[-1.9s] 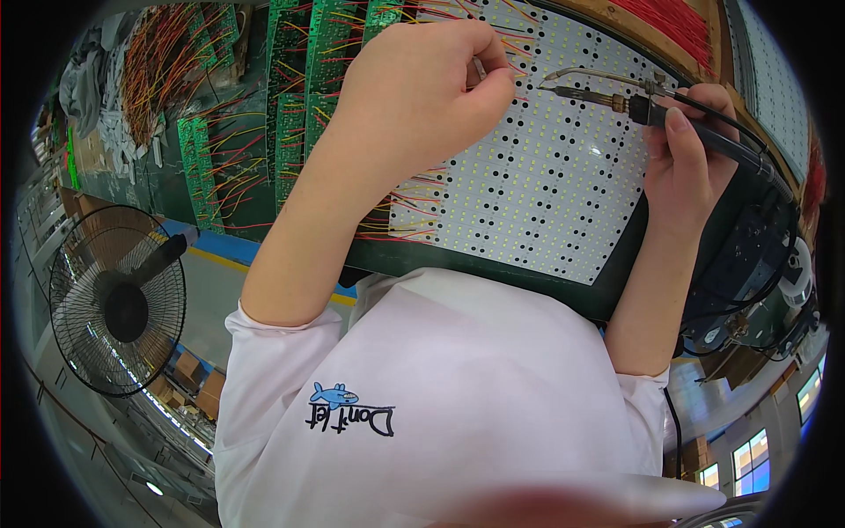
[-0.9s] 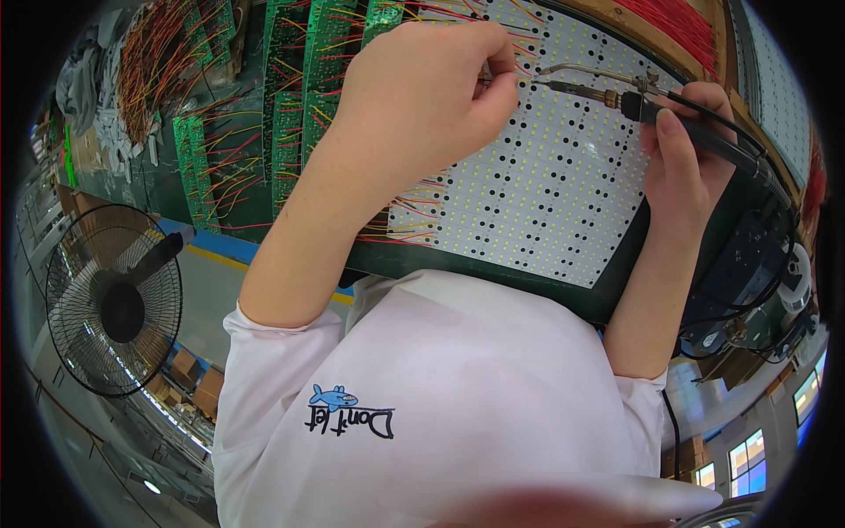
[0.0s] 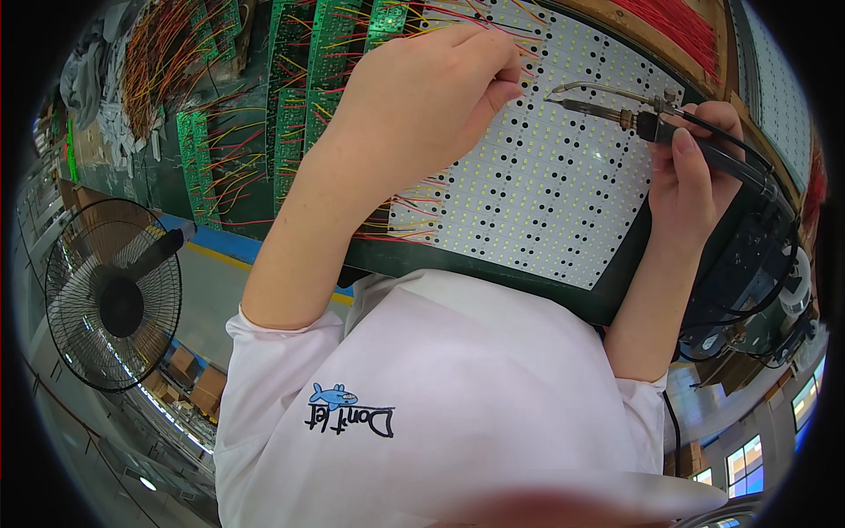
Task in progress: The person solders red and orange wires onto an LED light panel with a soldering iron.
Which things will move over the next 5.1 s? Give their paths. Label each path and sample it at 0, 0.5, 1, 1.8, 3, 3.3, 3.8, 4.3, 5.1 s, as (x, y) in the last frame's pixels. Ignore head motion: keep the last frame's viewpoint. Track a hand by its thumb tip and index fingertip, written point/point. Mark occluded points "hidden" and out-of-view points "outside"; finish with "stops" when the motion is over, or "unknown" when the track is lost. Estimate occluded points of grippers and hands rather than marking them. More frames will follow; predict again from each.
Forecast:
soldering iron with solder feed tube: (654, 127) (642, 124) (637, 121) (669, 117) (669, 85) (670, 85) (682, 92) (685, 91) (694, 99)
green circuit board strip with wires: (203, 166) (203, 166) (203, 166) (203, 166) (203, 166) (200, 122) (204, 163) (308, 207) (361, 213)
left hand: (508, 88)/(499, 76) (511, 86)/(498, 74) (511, 88)/(501, 76) (456, 73)/(458, 49) outside (196, 117)/(194, 114) (194, 134)/(184, 129) (279, 135)/(267, 109) (453, 98)/(459, 74)
right hand: (680, 133)/(697, 109) (667, 132)/(684, 110) (656, 128)/(677, 113) (700, 123)/(702, 99) (701, 94)/(698, 76) (702, 96)/(700, 74) (709, 104)/(710, 89) (714, 102)/(713, 100) (722, 111)/(720, 107)

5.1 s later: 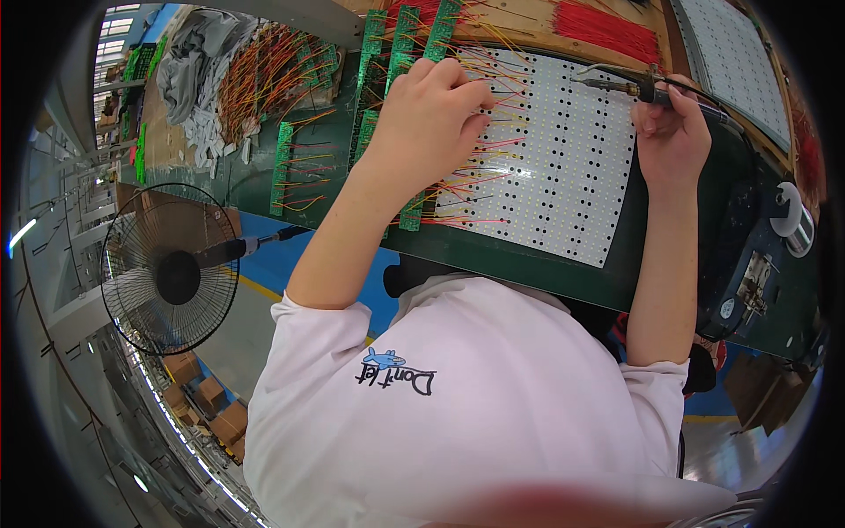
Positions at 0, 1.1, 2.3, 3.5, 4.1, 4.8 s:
soldering iron with solder feed tube: (648, 91) (655, 101) (606, 121) (618, 124) (616, 126) (607, 128)
green circuit board strip with wires: (415, 195) (420, 170) (415, 203) stops
left hand: (478, 118)/(480, 101) (467, 95)/(473, 87) (500, 109)/(496, 96) (505, 110)/(498, 97) (507, 126)/(508, 118) (510, 122)/(510, 114)
right hand: (672, 92)/(668, 89) (683, 106)/(673, 85) (621, 119)/(635, 105) (636, 121)/(644, 105) (634, 124)/(643, 110) (628, 131)/(631, 108)

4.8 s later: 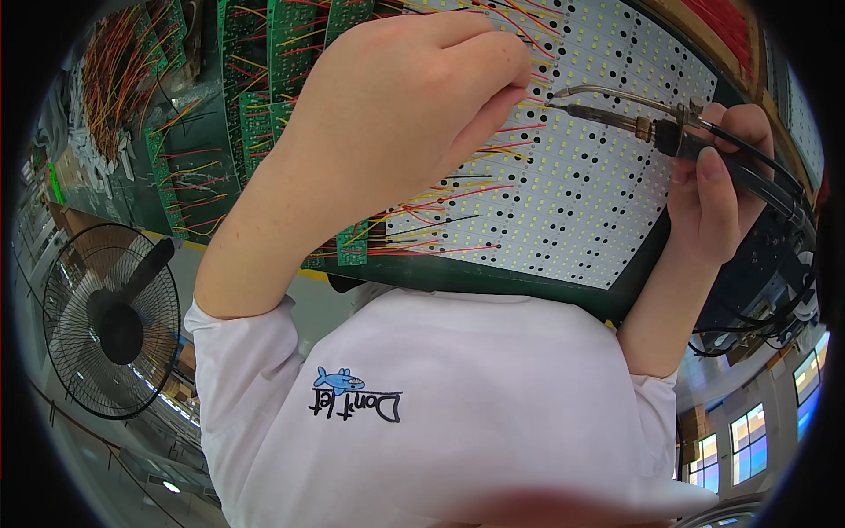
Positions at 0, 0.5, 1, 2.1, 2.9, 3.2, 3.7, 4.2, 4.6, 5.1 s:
soldering iron with solder feed tube: (672, 137) (693, 134) (694, 118) (701, 111) (706, 134) (669, 139) (665, 140) stops
green circuit board strip with wires: (353, 243) (349, 242) (354, 234) (353, 246) (354, 256) (360, 261) (358, 262) (360, 261) hidden hidden
left hand: (512, 92)/(517, 81) (509, 93)/(514, 82) (404, 114)/(411, 93) (441, 136)/(451, 120) (483, 111)/(496, 102) (477, 112)/(483, 100) (474, 106)/(484, 93) stops
right hand: (706, 165)/(717, 127) (727, 150)/(731, 119) (734, 130)/(724, 87) (745, 139)/(736, 85) (741, 146)/(742, 101) (702, 153)/(713, 115) (698, 163)/(706, 128) (689, 164)/(701, 134) stops

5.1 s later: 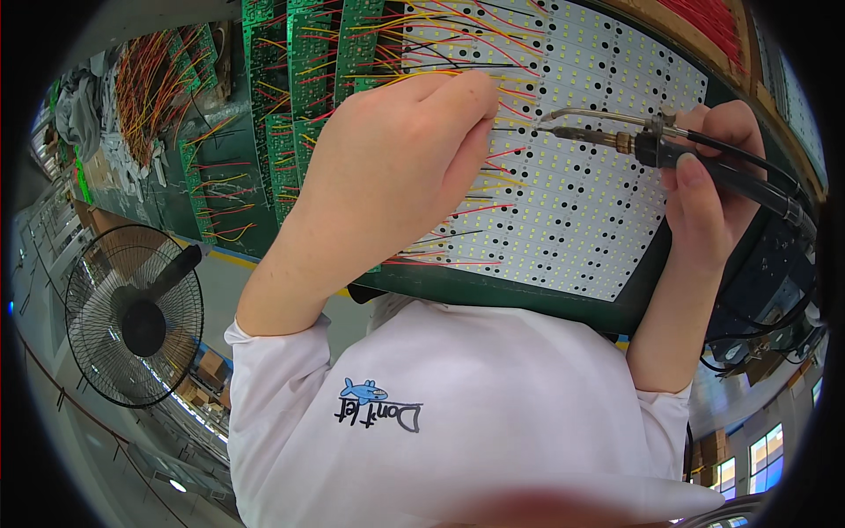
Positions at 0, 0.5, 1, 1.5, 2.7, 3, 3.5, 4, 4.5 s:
soldering iron with solder feed tube: (651, 148) (677, 151) (673, 156) (661, 154) (690, 143) (688, 130) (697, 97) (699, 90) (702, 85)
green circuit board strip with wires: hidden hidden hidden hidden hidden (368, 211) (368, 211) (367, 215) (353, 232)
left hand: (467, 123)/(475, 114) (479, 152)/(486, 136) (502, 146)/(493, 133) (491, 144)/(490, 136) (487, 143)/(483, 137) (398, 115)/(382, 93) (342, 126)/(335, 118) (346, 136)/(335, 122) (318, 124)/(309, 121)
right hand: (680, 165)/(698, 136) (712, 167)/(722, 138) (708, 166)/(716, 149) (696, 178)/(708, 138) (725, 162)/(724, 120) (726, 136)/(723, 93) (733, 115)/(721, 74) (736, 102)/(720, 93) (738, 102)/(721, 76)

